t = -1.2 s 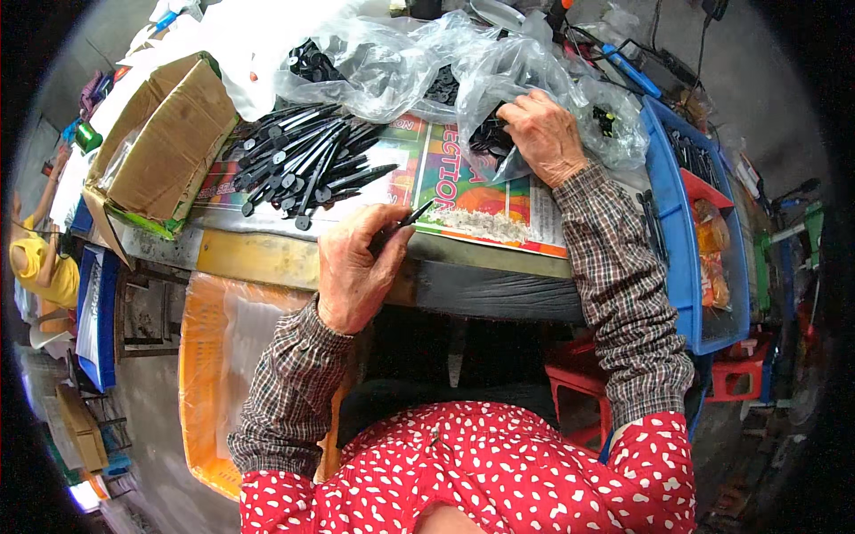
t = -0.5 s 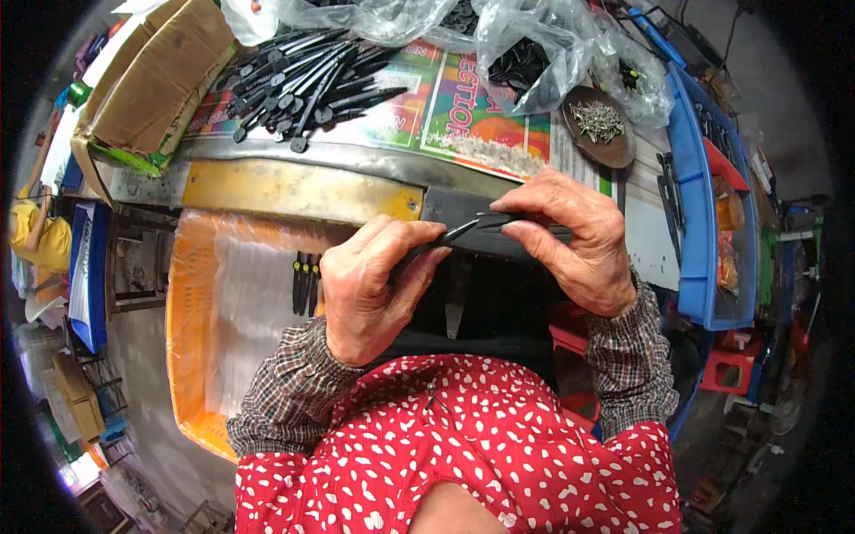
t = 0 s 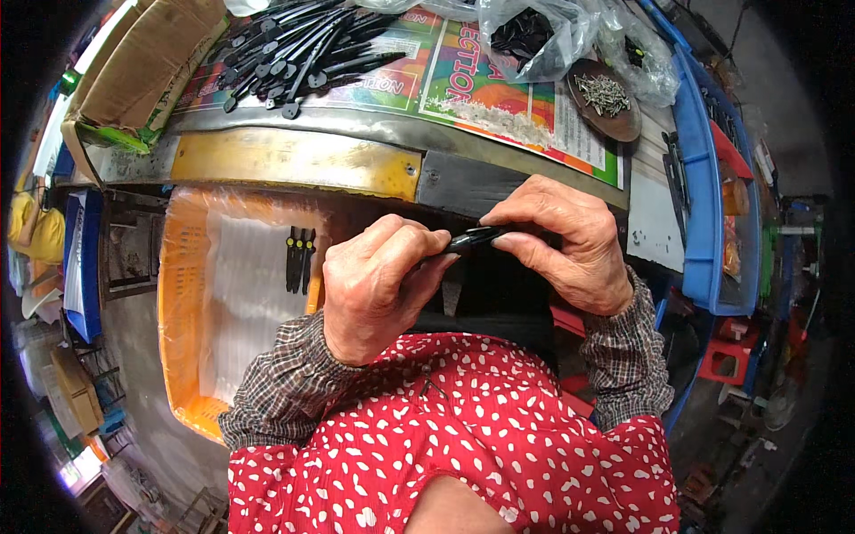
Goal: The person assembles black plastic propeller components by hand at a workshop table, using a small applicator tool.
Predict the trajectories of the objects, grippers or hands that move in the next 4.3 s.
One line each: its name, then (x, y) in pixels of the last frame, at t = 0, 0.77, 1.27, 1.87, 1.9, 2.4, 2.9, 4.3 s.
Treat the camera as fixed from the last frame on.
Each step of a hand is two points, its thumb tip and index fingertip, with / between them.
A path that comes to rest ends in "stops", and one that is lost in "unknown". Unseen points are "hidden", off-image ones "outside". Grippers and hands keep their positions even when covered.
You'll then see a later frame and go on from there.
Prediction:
long black plastic propeller piece: (452, 246) (459, 263) (450, 271) (449, 268) (449, 269) (447, 270) (446, 271) (415, 278)
short black plastic propeller blade: (496, 231) (486, 256) (482, 266) (477, 264) (477, 265) (478, 266) (477, 267) (467, 271)
left hand: (442, 260)/(436, 244) (447, 273)/(447, 265) (443, 281)/(438, 270) (442, 280)/(438, 265) (442, 279)/(438, 264) (443, 282)/(435, 269) (444, 285)/(435, 270) (429, 286)/(426, 270)
right hand: (500, 243)/(495, 220) (488, 268)/(484, 247) (487, 277)/(484, 256) (481, 276)/(480, 258) (481, 276)/(480, 257) (479, 274)/(478, 257) (478, 275)/(476, 258) (450, 281)/(454, 261)

